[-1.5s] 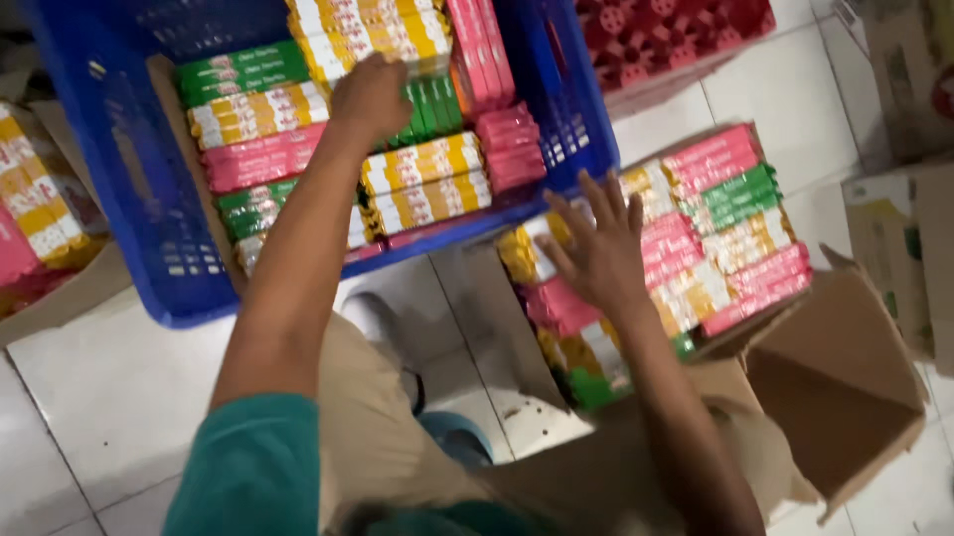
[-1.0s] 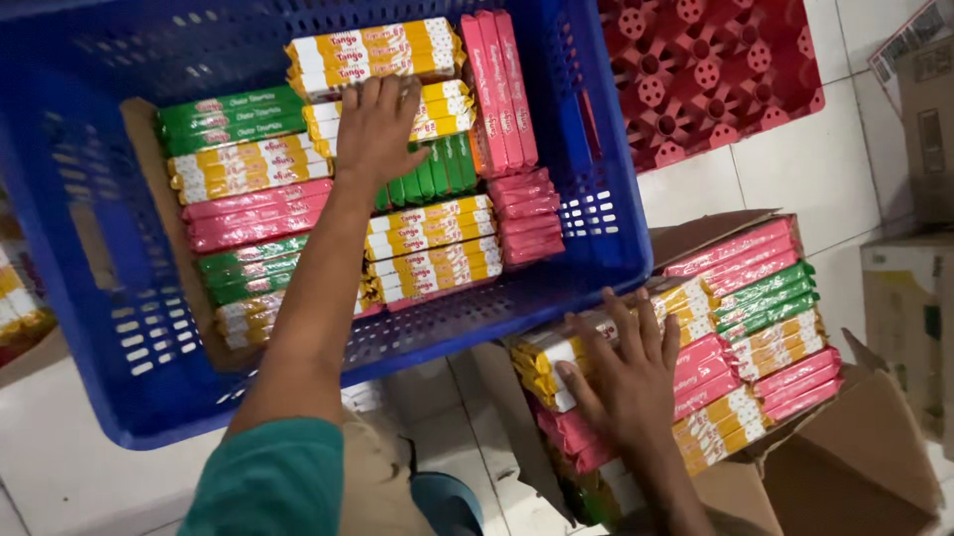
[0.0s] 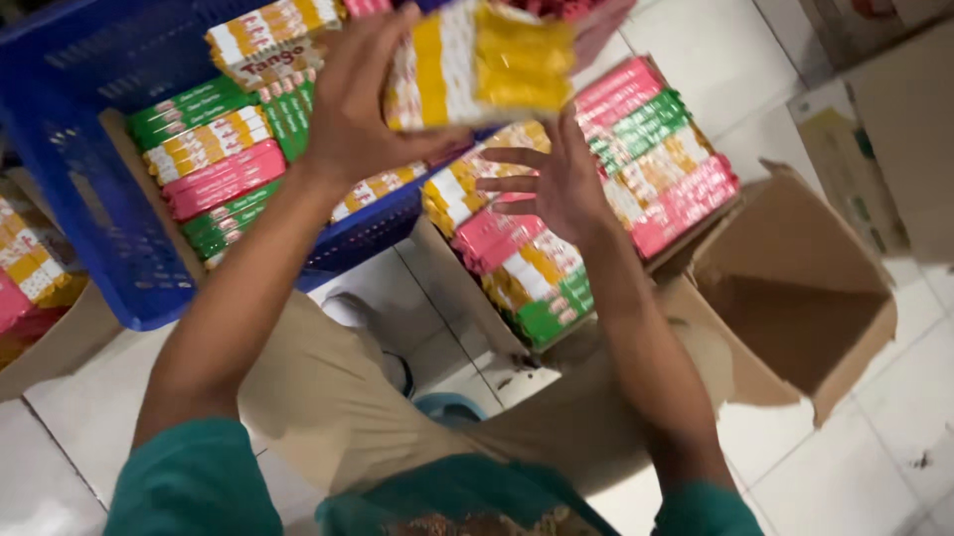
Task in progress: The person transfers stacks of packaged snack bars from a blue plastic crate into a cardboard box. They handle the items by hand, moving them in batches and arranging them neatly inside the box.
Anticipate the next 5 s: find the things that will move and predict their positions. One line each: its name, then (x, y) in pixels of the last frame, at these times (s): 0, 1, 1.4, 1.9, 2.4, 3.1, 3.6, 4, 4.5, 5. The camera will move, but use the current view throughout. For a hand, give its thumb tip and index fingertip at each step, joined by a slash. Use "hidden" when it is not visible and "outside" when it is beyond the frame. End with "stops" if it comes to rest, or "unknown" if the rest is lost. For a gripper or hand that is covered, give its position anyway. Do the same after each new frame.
yellow and white wafer pack stack: (477, 67) (632, 302) (595, 303) (587, 299) (602, 270) stops
yellow and white wafer pack stack: (276, 33) (276, 33) (276, 33) (276, 33) (276, 33) (276, 33) (280, 39) (291, 51) (278, 37) (555, 88)
left hand: (470, 131)/(414, 29) (430, 228)/(411, 206) (423, 249)/(408, 205) (424, 251)/(405, 208) (423, 258)/(406, 214) (322, 114)/(313, 98) (299, 60)/(275, 1) (309, 66)/(279, 7) (308, 75)/outside (548, 180)/(497, 56)
right hand: (561, 131)/(504, 132) (633, 294)/(648, 272) (573, 288)/(605, 272) (550, 273)/(583, 227) (554, 268)/(597, 234) (474, 210)/(484, 152) (476, 219)/(480, 169) (474, 215)/(477, 165) (467, 205)/(472, 152) (528, 200)/(570, 91)

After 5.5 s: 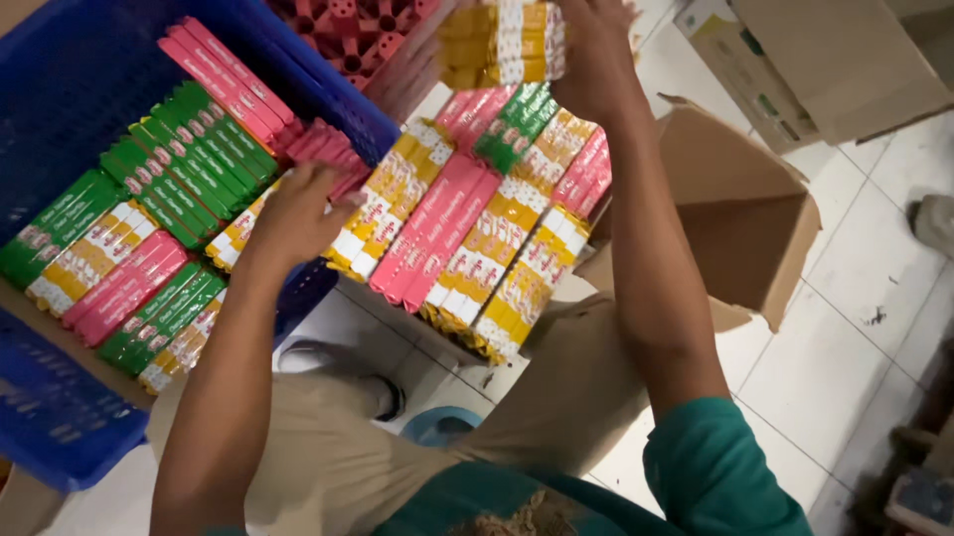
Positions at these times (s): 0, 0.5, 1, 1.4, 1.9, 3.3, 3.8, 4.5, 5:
yellow and white wafer pack stack: (507, 45) (513, 87) (491, 78) (488, 72) (498, 69) stops
pink wafer pack stack: (228, 80) (228, 80) (228, 80) (228, 80) (225, 73) (394, 107) (578, 100) (538, 109) (544, 94)
left hand: (358, 200)/(345, 176) (358, 209)/(351, 209) (366, 213)/(359, 205) (328, 199)/(341, 202) (275, 103)/(219, 90) (387, 176)/(307, 49) (324, 246)/(321, 221) (334, 234)/(336, 221) (342, 236)/(339, 220)
right hand: (558, 71)/(539, 18) (526, 94)/(491, 66) (514, 99)/(475, 56) (526, 107)/(462, 62) (364, 211)/(344, 177) (425, 124)/(443, 25) (623, 86)/(636, 41) (523, 90)/(548, 61) (463, 121)/(512, 71)

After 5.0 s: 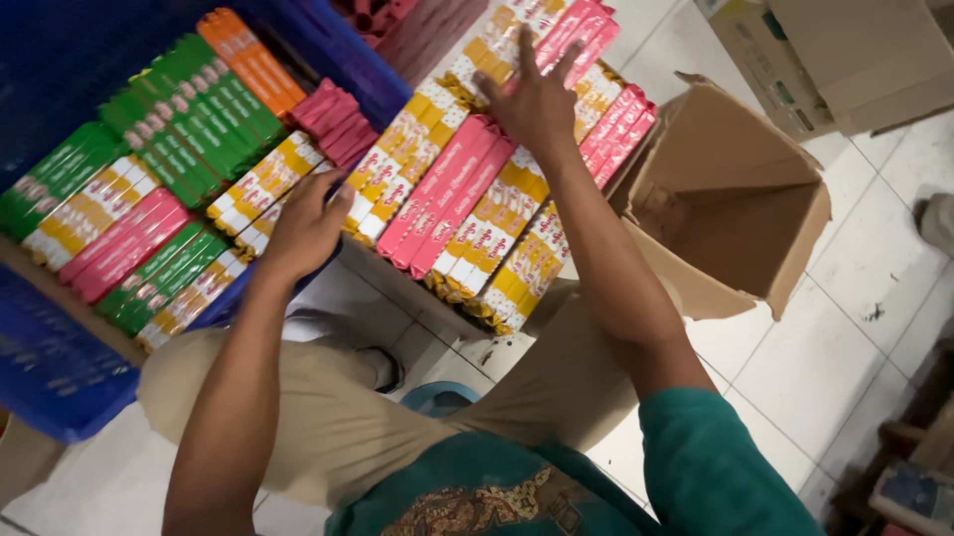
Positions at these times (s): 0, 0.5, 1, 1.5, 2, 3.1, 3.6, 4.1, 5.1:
pink wafer pack stack: (325, 110) (325, 110) (334, 99) (337, 98) (278, 54) (366, 69) (443, 81) (668, 76) (608, 81)
left hand: (349, 192)/(345, 178) (305, 146)/(315, 149) (324, 98)/(325, 91) (307, 98)/(318, 89) (227, 22)/(228, 59) unknown
right hand: (478, 78)/(532, 28) (385, 163)/(385, 102) (364, 189)/(356, 145) (362, 185)/(360, 145) (365, 187)/(362, 147) (372, 190)/(366, 142) (481, 149)/outside (702, 65)/(753, 8) (550, 89)/(612, 61)

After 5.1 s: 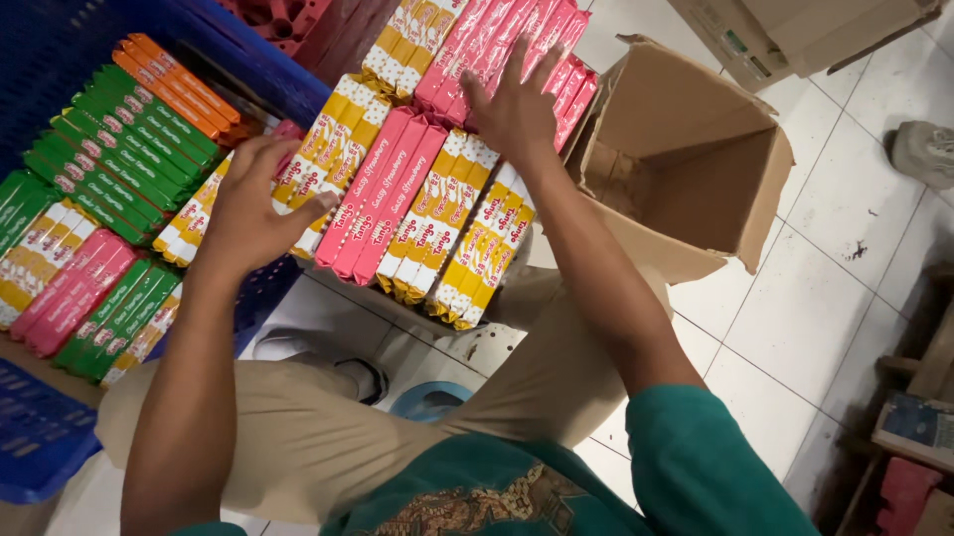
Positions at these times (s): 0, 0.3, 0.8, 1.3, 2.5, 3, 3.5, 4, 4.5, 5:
pink wafer pack stack: (285, 138) (285, 138) (285, 138) (292, 134) (153, 111) (389, 141) (613, 97) (576, 104) (578, 87) (572, 77)
left hand: (331, 202)/(303, 148) (314, 193)/(294, 143) (228, 133)/(230, 123) (308, 147)/(295, 104) (209, 152)/(120, 9) (359, 110)/(279, 97) (288, 176)/(264, 149) (298, 191)/(272, 161) (294, 188)/(262, 154) (243, 169)/(224, 150)
right hand: (467, 79)/(528, 42) (466, 87)/(523, 47) (330, 198)/(311, 134) (316, 202)/(294, 148) (319, 194)/(305, 79) (420, 199)/(453, 33) (621, 82)/(672, 67) (561, 88)/(592, 50) (515, 87)/(554, 50) (476, 96)/(481, 77)

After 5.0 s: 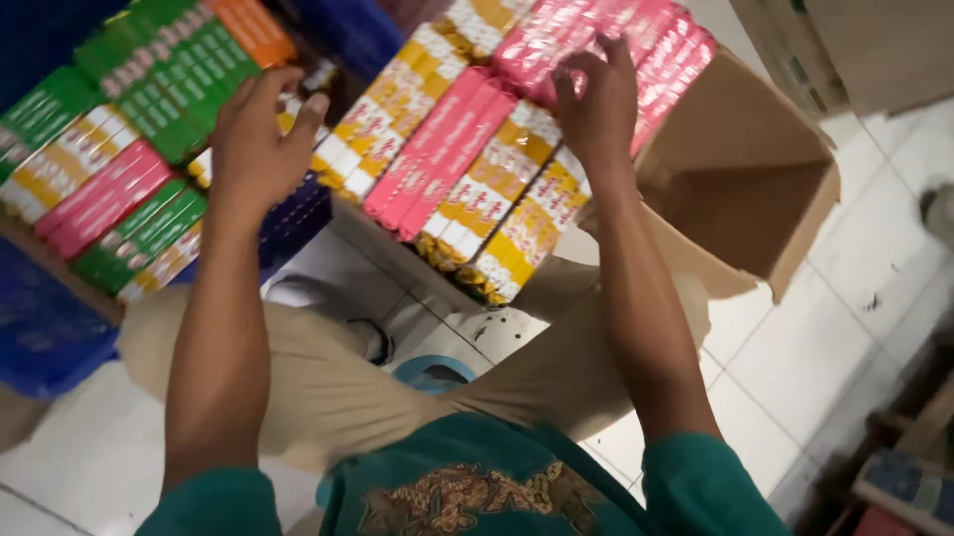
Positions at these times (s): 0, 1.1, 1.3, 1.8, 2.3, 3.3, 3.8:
yellow and white wafer pack stack: (238, 146) (272, 132) (270, 128) (270, 125) (258, 104) (446, 103) (539, 99)
left hand: (321, 103)/(304, 80) (287, 146)/(273, 118) (289, 148)/(276, 115) (287, 146)/(275, 110) (272, 132)/(256, 61) (408, 138)/(354, 58) (360, 190)/(333, 160)
right hand: (561, 77)/(570, 59) (373, 176)/(361, 127) (372, 173)/(361, 127) (372, 169)/(362, 122) (371, 171)/(358, 122) (469, 154)/(467, 78) (553, 115)/(569, 39)

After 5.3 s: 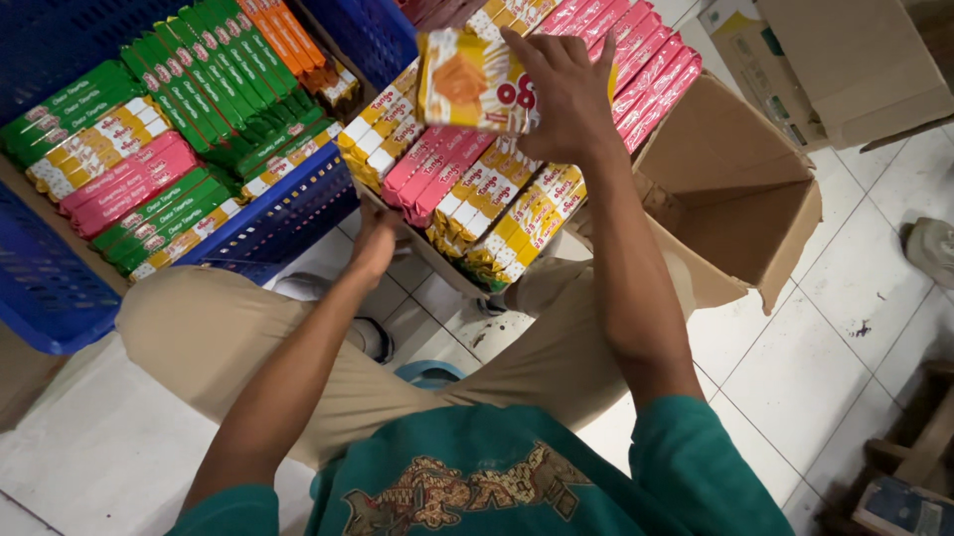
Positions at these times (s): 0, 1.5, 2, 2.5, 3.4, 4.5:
yellow and white wafer pack stack: (529, 223) (546, 204) (550, 185) (583, 131) (609, 12) (588, 9)
pink wafer pack stack: (574, 21) (554, 59) (543, 60) (569, 35) hidden hidden
pink wafer pack stack: (626, 52) (610, 77) (594, 80) (615, 50) outside outside
pink wafer pack stack: (656, 89) (652, 104) (646, 99) (665, 64) outside outside
yellow and white wafer pack stack: (499, 82) (431, 101) (427, 99) (463, 62) outside outside
shallow cardboard box of snacks: (507, 149) (517, 150) (515, 143) (533, 117) (561, 39) (538, 29)
left hand: (400, 216)/(371, 196) (430, 234)/(434, 227) (437, 226)/(404, 191) (465, 194)/(414, 163) (502, 81)/(457, 67) (454, 114)/(444, 101)
right hand: (510, 135)/(509, 38) (554, 213)/(527, 225) (563, 198)/(534, 212) (594, 140)/(559, 157) (631, 34)/(587, 61) (614, 30)/(562, 53)

